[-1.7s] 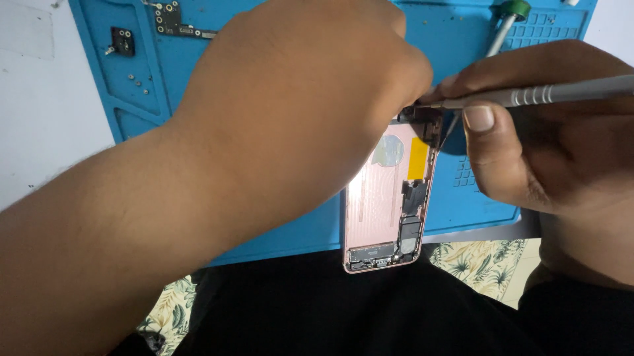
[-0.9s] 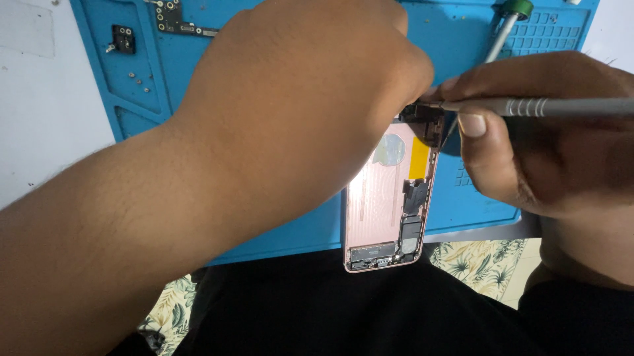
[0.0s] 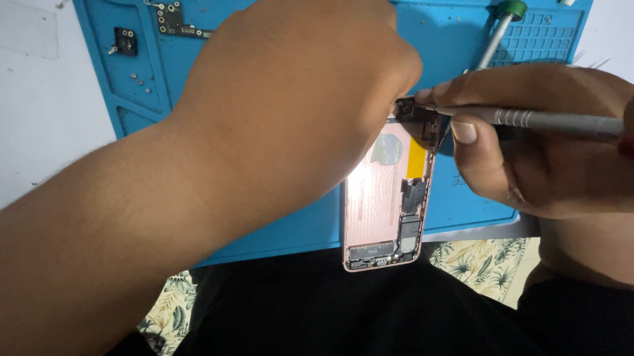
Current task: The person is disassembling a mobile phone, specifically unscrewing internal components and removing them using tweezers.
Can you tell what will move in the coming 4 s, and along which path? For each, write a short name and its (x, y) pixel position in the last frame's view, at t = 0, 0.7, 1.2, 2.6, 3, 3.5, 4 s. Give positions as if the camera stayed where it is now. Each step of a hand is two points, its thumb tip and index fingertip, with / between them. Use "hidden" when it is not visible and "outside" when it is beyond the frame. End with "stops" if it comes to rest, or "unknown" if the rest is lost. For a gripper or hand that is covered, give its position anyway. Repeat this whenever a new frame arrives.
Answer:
pink phone housing: (385, 186) (403, 186) stops
silver screwdriver with red cap: (525, 120) (513, 107) (507, 108) (523, 125) (526, 123) (556, 98) (587, 72)
left hand: (343, 93)/(331, 126) (374, 85)/(334, 115) (372, 81)/(337, 116) (387, 90)/(344, 118) (391, 88)/(340, 119) (376, 81)/(334, 119) (401, 102)/(377, 94)
right hand: (463, 125)/(448, 75) (469, 126)/(455, 76) (462, 123)/(451, 82) (460, 147)/(596, 122) (464, 146)/(617, 115) (475, 110)/outside (504, 87)/outside

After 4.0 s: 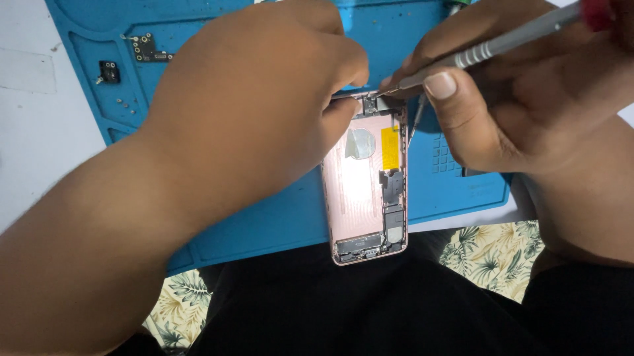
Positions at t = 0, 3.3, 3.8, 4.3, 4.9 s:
pink phone housing: (366, 178) (373, 225) stops
silver screwdriver with red cap: (485, 51) hidden hidden (418, 59) (409, 65)
phone logic board: (149, 49) (252, 90) (256, 96) (324, 103) (395, 92)
left hand: (354, 99)/(332, 94) (250, 137)/(225, 135) (271, 152)/(226, 143) (331, 192)/(298, 168) (384, 209)/(346, 186)

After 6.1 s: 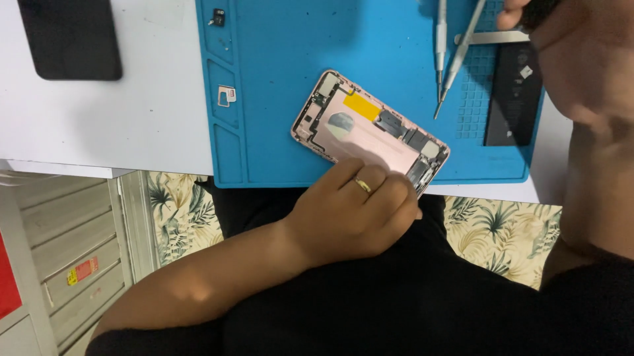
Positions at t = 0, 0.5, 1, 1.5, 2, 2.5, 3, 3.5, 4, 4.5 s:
pink phone housing: (369, 134) (380, 130) (376, 128) (361, 133) stops
phone logic board: (537, 12) (479, 15) (435, 54) (372, 100) (356, 92) (356, 100) (356, 100) (357, 97) (362, 88) (360, 93)
left hand: (426, 203)/(403, 194) (363, 139)/(339, 121) (311, 97)/(311, 75) (300, 95)/(307, 79) (288, 124)/(290, 114) (318, 145)/(310, 128) (317, 143)/(306, 127) (320, 145)/(307, 135) (321, 147)/(298, 138) (319, 145)/(310, 131)
right hand: outside/(514, 15) (467, 31)/outside (431, 78)/(426, 22) (381, 118)/(372, 83) (362, 120)/(362, 102) (363, 138)/(361, 112) (364, 139)/(362, 111) (365, 134)/(364, 105) (370, 121)/(366, 96) (370, 131)/(367, 102)

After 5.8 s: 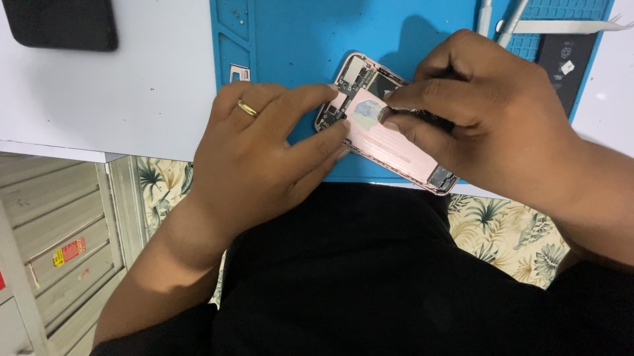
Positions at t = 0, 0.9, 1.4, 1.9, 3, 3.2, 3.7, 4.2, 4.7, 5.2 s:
right hand: (391, 125)/(393, 100) (389, 127)/(391, 104) (390, 126)/(394, 98) (389, 128)/(390, 104) (389, 124)/(395, 91) (390, 121)/(392, 96) (390, 120)/(391, 93) (387, 116)/(389, 92) (422, 90)/(408, 68) (432, 142)/(457, 92)

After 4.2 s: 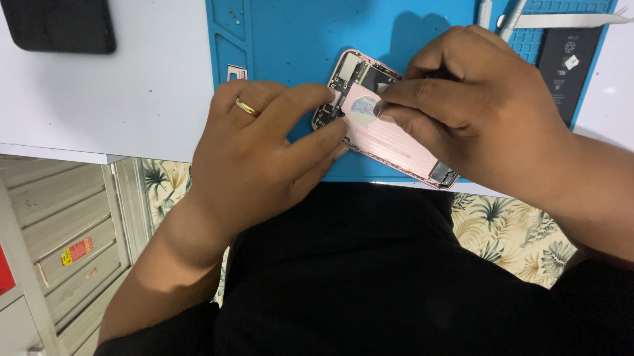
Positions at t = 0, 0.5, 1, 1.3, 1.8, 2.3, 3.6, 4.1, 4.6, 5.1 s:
pink phone housing: (387, 122) (388, 119) (393, 119) (389, 118) (390, 121) (408, 124) (414, 118) stops
phone logic board: (377, 81) (382, 86) (392, 89) (389, 88) (391, 88) (396, 90) (413, 87) stops
curved metal tweezers: (565, 20) (565, 20) (565, 20) (565, 20) (565, 20) (565, 20) (551, 96) (546, 97) (536, 104) (528, 108)
left hand: (343, 133)/(337, 127) (343, 131)/(336, 126) (343, 132)/(335, 129) (342, 134)/(336, 128) (343, 134)/(338, 127) (347, 137)/(343, 126) (391, 164)/(401, 90) stops
right hand: (386, 114)/(387, 90) (421, 87)/(406, 64) (432, 139)/(457, 88) (432, 127)/(450, 98) (433, 122)/(450, 93) (603, 47)/(623, 31) (561, 94)/(559, 85) (545, 97)/(550, 86) (541, 101)/(542, 92) (528, 108)/(541, 97)

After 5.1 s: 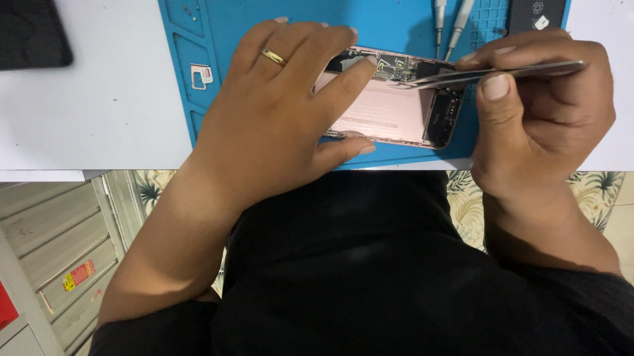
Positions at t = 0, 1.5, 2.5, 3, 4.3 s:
curved metal tweezers: (495, 73) (535, 62) (516, 62) stops
right hand: (493, 73)/(506, 60) (582, 62)/(622, 5) (544, 54)/(571, 18) (546, 64)/(580, 11) (551, 55)/(574, 15)

